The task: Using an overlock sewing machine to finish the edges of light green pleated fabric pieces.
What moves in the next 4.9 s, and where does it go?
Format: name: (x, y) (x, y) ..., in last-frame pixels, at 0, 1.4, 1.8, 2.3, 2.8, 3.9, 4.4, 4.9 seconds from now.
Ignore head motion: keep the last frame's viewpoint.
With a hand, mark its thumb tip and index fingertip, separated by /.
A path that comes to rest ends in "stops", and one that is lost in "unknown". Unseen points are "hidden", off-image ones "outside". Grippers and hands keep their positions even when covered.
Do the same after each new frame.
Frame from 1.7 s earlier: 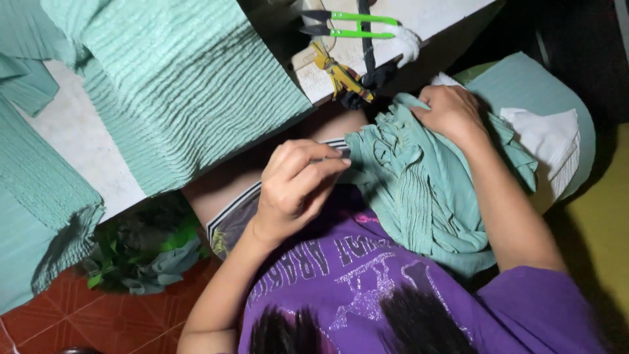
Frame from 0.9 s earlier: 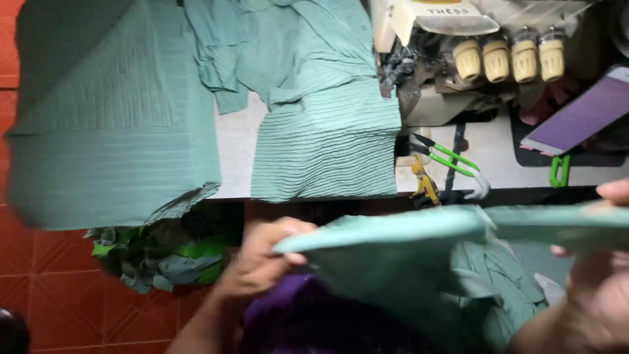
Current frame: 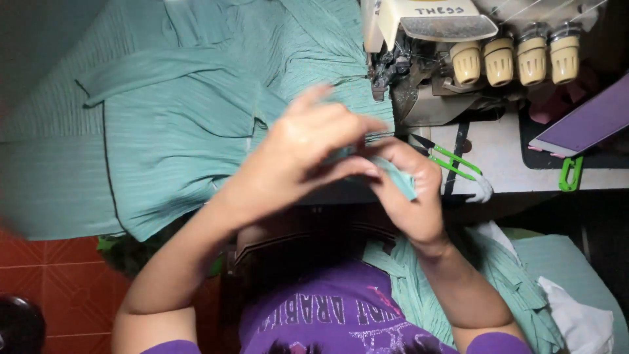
light green garment piece with band: (182, 138) (193, 128) (192, 132) (190, 131) (190, 133) (169, 146) (202, 175) (221, 192)
light green pleated fabric panel: (329, 64) (355, 132) (356, 137) (355, 142) (358, 141) (321, 110) (304, 74) (337, 63)
left hand: (368, 158)/(357, 128) (354, 77)/(334, 92) (353, 75)/(337, 89) (355, 123)/(348, 124) (364, 105)/(359, 110) (339, 47)/(328, 27) unknown
right hand: (367, 163)/(359, 158) (357, 180)/(357, 160) (357, 181)/(357, 162) (357, 184)/(359, 167) (358, 187)/(359, 169) (362, 184)/(377, 156) (370, 142)/(375, 116) (285, 226)/(301, 219)

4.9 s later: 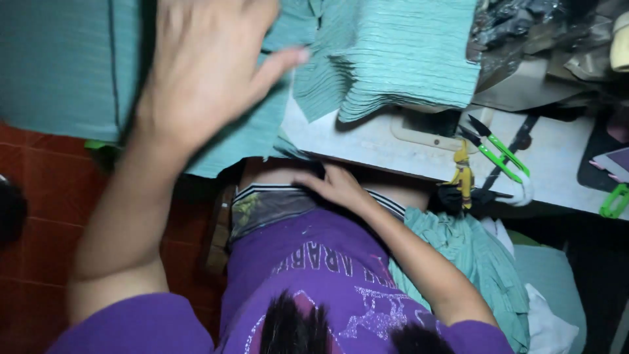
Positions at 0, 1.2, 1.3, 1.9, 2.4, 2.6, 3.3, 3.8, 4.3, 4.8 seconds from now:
light green garment piece with band: (236, 123) (201, 22) (204, 19) (227, 24) (235, 30) (240, 29) (238, 29) (218, 32) (226, 31) (215, 30)
light green pleated fabric panel: (403, 54) (403, 54) (403, 54) (403, 54) (403, 54) (403, 54) (403, 54) (403, 54) (403, 54) outside
right hand: (300, 178)/(315, 173) (482, 135)/(485, 127) (467, 140)/(468, 133) (417, 139)/(418, 120) (446, 133)/(448, 109) (451, 134)/(448, 115) (481, 125)/(442, 119) (469, 108)/(446, 125) (506, 112)/(453, 126) (471, 103)/(449, 131)

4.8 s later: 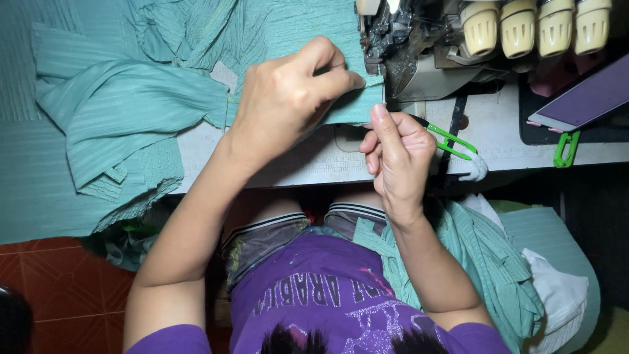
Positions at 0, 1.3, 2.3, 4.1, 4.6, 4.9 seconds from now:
light green garment piece with band: (130, 113) (128, 113) (122, 111) hidden (184, 2) (184, 2)
light green pleated fabric panel: (313, 22) (304, 18) (234, 30) (299, 14) stops
light green pleated fabric panel: hidden hidden hidden hidden (66, 53) (214, 258)
left hand: (342, 82)/(354, 80) (347, 81)/(355, 67) (317, 52)/(339, 11) unknown
right hand: (379, 108)/(371, 136) (379, 93)/(379, 128) (387, 87)/(386, 131) (346, 169)/(351, 193) (287, 183)/(234, 206) (223, 155)/(164, 219)

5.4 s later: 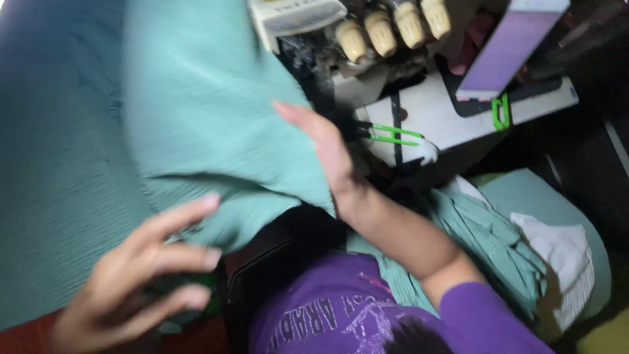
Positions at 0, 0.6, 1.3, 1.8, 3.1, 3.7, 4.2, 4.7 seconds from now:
light green pleated fabric panel: (221, 128) (286, 160) (281, 145) stops
light green garment piece with band: hidden hidden (455, 250) (455, 250) (469, 236) (495, 280) (331, 258) (42, 174)
left hand: (203, 292)/(212, 259) (277, 127)/(269, 90) (388, 243)/(376, 241) (407, 258)/(401, 254) (429, 232)/(425, 229) (435, 282)/(444, 238) (241, 287)/(235, 272) outside
right hand: (273, 112)/(240, 115) (306, 206)/(286, 196) (461, 230)/(463, 232) (435, 246)/(432, 239) (476, 208)/(478, 206) (559, 256)/(552, 194) (484, 148)/(512, 108) (346, 102)/(366, 67)

